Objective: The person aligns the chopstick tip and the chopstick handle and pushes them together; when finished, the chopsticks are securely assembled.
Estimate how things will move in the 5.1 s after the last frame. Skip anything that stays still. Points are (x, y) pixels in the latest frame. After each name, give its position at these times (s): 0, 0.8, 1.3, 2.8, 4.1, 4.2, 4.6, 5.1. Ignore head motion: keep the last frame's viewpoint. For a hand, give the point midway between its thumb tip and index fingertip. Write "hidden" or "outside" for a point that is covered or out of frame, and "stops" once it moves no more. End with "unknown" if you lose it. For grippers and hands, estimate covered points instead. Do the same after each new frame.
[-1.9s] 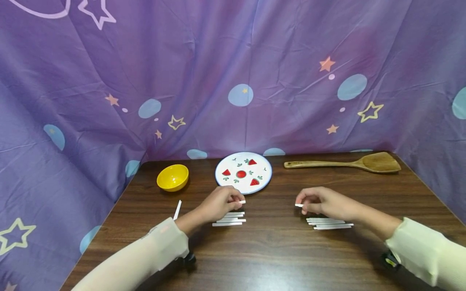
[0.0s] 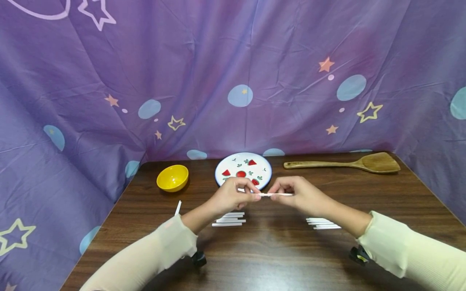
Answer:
white chopstick handle: (252, 195) (252, 195) (252, 193) (261, 214) (209, 233) (203, 234) (189, 238) (179, 243)
white chopstick tip: (280, 195) (279, 194) (275, 192) (268, 178) (211, 200) (205, 201) (195, 207) (188, 212)
left hand: (266, 195) (266, 196) (266, 194) (271, 197) (220, 211) (215, 212) (204, 217) (197, 223)
right hand: (276, 196) (277, 197) (278, 195) (273, 168) (306, 196) (310, 199) (321, 209) (321, 212)

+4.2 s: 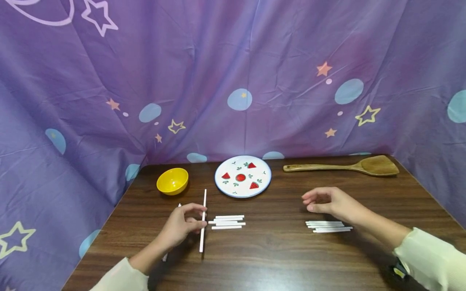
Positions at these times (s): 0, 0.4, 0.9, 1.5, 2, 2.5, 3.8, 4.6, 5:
white chopstick handle: (202, 236) (188, 241) (179, 246) (175, 247) (171, 246) (170, 248) (170, 248) hidden hidden
white chopstick tip: (205, 204) (194, 209) (188, 215) (185, 218) (180, 217) stops
left hand: (214, 214) (204, 220) (197, 226) (194, 226) (190, 228) (188, 229) (229, 208) (241, 212) (242, 215)
right hand: (309, 201) (320, 211) (320, 215) (320, 216) (320, 218) (320, 218) (320, 219) stops

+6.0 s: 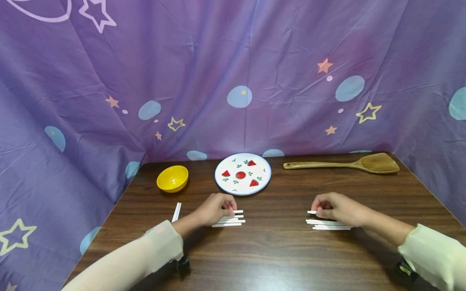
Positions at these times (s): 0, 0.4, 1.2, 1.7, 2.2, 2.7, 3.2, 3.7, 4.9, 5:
white chopstick handle: (236, 212) (238, 204) (246, 196) (253, 193) (253, 194) (253, 194) (253, 192) (253, 192) (260, 214) (266, 218)
white chopstick tip: (315, 213) (309, 206) (290, 196) (278, 193) (277, 193) (279, 193) (279, 191) (278, 191) (271, 178) (268, 181)
left hand: (242, 210) (246, 203) (259, 195) (268, 194) (269, 194) (270, 195) (268, 192) (268, 192) (271, 198) (273, 196)
right hand: (318, 211) (313, 206) (292, 197) (280, 195) (279, 196) (277, 196) (279, 193) (279, 193) (278, 168) (275, 168)

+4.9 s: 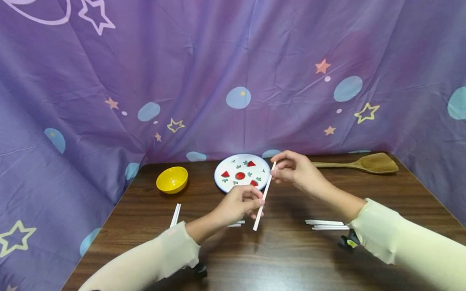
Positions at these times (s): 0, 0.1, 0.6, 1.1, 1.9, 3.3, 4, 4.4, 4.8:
white chopstick handle: (259, 214) (264, 219) (256, 221) (221, 231) (184, 242) (173, 247) (172, 247) (171, 249) hidden
white chopstick tip: (270, 179) (267, 181) (258, 196) (223, 201) (188, 208) (183, 218) (179, 218) (180, 216) (180, 214)
left hand: (270, 198) (272, 196) (266, 198) (231, 208) (198, 221) (194, 225) (192, 225) (209, 211) (238, 209)
right hand: (277, 168) (274, 168) (272, 171) (294, 190) (315, 215) (314, 218) stops

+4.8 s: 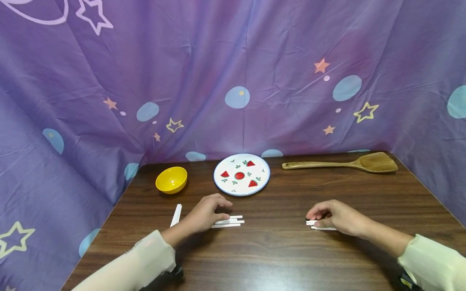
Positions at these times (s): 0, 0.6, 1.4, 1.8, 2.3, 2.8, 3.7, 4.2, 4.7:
white chopstick handle: (232, 217) (235, 217) (241, 211) (250, 203) (253, 196) stops
white chopstick tip: (312, 221) (311, 221) (299, 203) (282, 194) (274, 194) stops
left hand: (237, 209) (241, 216) (248, 209) (260, 203) (269, 196) stops
right hand: (314, 220) (314, 220) (300, 201) (284, 195) (277, 195) stops

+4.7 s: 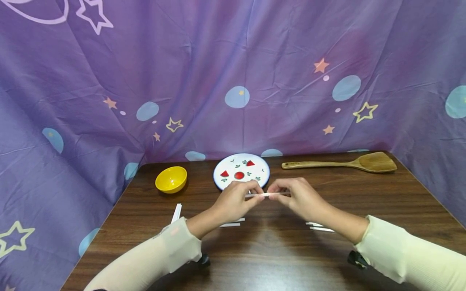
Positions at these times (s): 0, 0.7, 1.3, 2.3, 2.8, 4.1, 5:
white chopstick handle: (253, 195) (250, 210) (264, 221) (214, 238) (186, 242) (174, 248) (172, 249)
white chopstick tip: (275, 194) (275, 185) (270, 184) (220, 203) (192, 210) (180, 219) (179, 219)
left hand: (269, 195) (268, 200) (276, 199) (227, 217) (201, 222) (191, 228) (198, 222)
right hand: (274, 195) (281, 177) (276, 172) (300, 197) (318, 211) (320, 220) (320, 222)

